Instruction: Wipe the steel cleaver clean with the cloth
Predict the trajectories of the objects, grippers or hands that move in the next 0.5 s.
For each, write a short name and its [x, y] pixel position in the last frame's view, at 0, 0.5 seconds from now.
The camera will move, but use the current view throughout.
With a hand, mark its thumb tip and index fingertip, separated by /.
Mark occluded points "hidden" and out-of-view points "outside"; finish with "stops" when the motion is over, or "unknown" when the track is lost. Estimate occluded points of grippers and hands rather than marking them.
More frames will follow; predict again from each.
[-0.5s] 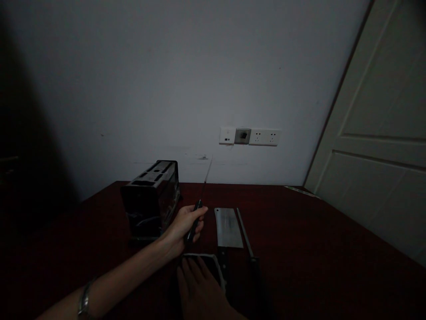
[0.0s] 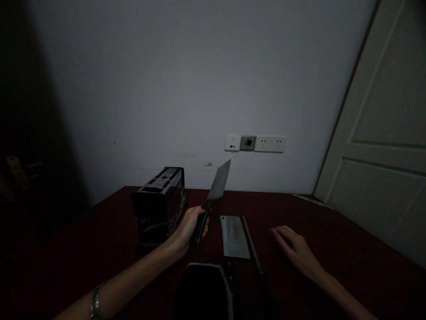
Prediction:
steel cleaver with black handle: [216, 188] [230, 168]
left hand: [206, 210]/[209, 218] [204, 177]/[208, 175]
right hand: [275, 234]/[269, 234] [286, 230]/[279, 233]

